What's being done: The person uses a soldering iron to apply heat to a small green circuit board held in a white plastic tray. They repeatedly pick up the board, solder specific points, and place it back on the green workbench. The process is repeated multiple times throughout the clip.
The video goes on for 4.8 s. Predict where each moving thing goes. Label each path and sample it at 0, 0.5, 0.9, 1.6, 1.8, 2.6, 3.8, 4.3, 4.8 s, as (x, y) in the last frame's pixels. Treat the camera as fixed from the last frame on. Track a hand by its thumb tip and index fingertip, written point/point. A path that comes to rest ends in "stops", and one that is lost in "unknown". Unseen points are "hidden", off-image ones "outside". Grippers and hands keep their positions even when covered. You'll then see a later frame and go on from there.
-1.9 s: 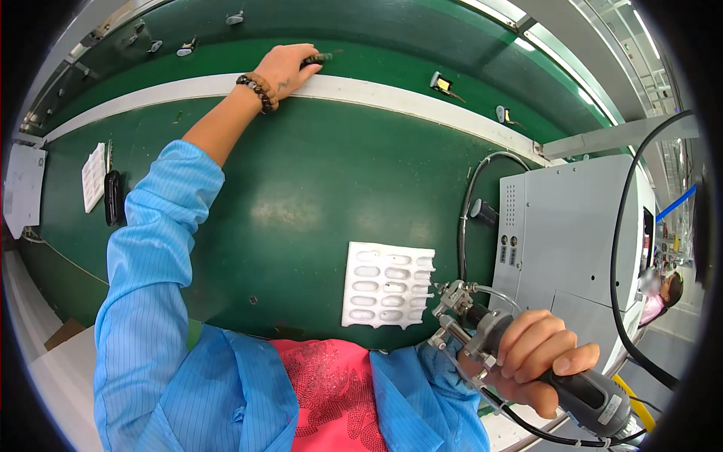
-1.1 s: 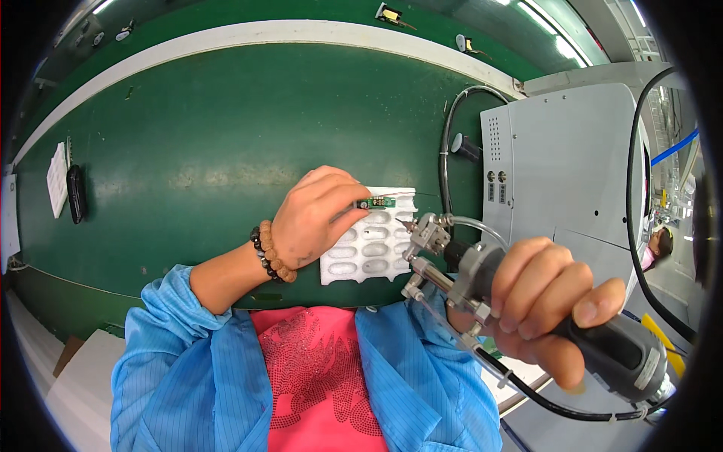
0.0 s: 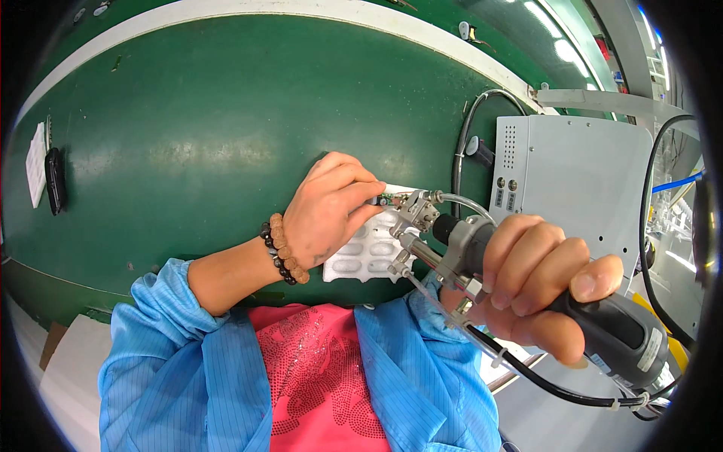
gray handheld power tool with feeder tip: (537, 285) (532, 286) (537, 268) (564, 340) (567, 339) (562, 335) (550, 284) (557, 349) (568, 331)
small green circuit board assembly: (385, 200) (386, 200) (385, 202) (346, 50) outside hidden hidden hidden hidden
small green circuit board assembly: (455, 11) (455, 11) (455, 11) (455, 11) (455, 11) (435, 201) (394, 203) (405, 205) outside
left hand: (374, 212)/(383, 188) (374, 210)/(383, 189) (374, 212)/(383, 188) (339, 64)/(332, 41) outside (372, 186)/(389, 168) (372, 213)/(390, 188) (374, 204)/(386, 177) outside
right hand: (559, 388)/(585, 294) (554, 389)/(578, 297) (566, 358)/(580, 264) (571, 401)/(591, 350) (562, 397)/(581, 342) (560, 401)/(585, 348) (554, 364)/(574, 281) (574, 421)/(593, 372) (567, 391)/(588, 336)

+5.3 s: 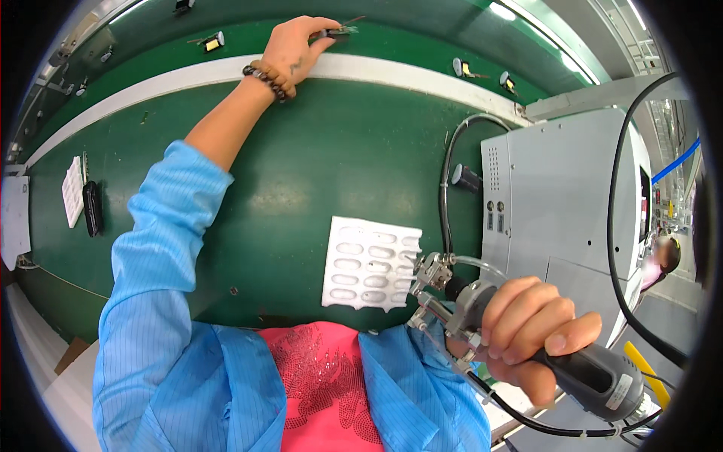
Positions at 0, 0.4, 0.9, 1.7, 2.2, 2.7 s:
gray handheld power tool with feeder tip: (529, 337) (518, 336) (480, 297) (447, 289) (519, 356) (531, 351)
small green circuit board assembly: (331, 33) (377, 232) (370, 235) (357, 234) (361, 238) (222, 53)
left hand: (330, 46)/(336, 29) (356, 236)/(367, 212) (364, 247)/(372, 222) (361, 249)/(369, 224) (362, 246)/(367, 224) (363, 272)/(382, 244)
right hand: (527, 414)/(552, 346) (527, 427)/(555, 354) (501, 404)/(522, 305) (477, 399)/(496, 300) outside/(572, 387) (548, 422)/(571, 360)

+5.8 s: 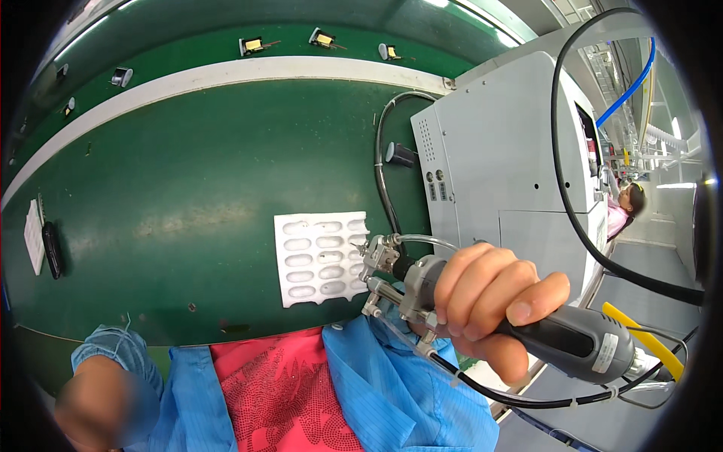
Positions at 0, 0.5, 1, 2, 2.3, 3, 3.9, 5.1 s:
gray handheld power tool with feeder tip: (497, 311) (492, 311) (494, 317) (487, 312) (481, 321) (413, 286) (395, 269) (478, 311)
small green circuit board assembly: (253, 45) (253, 45) (253, 45) (311, 195) (322, 220) (330, 234) (326, 234) hidden
small green circuit board assembly: (323, 40) (323, 40) (323, 40) (323, 40) (323, 40) hidden hidden (248, 108)
right hand: (503, 398)/(517, 315) (500, 402)/(514, 318) (502, 398)/(514, 320) (500, 398)/(521, 325) (500, 408)/(521, 333) (451, 413)/(459, 298) (442, 367)/(440, 257) (499, 407)/(522, 324)

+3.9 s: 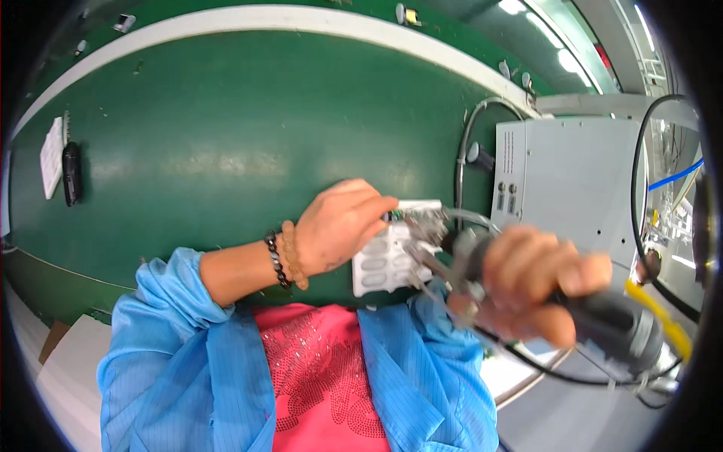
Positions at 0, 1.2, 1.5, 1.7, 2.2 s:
gray handheld power tool with feeder tip: (537, 285) (555, 325) (555, 326) (556, 317) (532, 282)
small green circuit board assembly: hidden (409, 79) (435, 215) (433, 220) (409, 210)
left hand: (383, 227)/(394, 204) (364, 93)/(371, 70) (385, 218)/(400, 198) (389, 219)/(405, 198) (385, 221)/(403, 189)
right hand: (555, 365)/(574, 285) (552, 404)/(583, 342) (553, 409)/(586, 345) (552, 404)/(585, 330) (542, 386)/(573, 295)

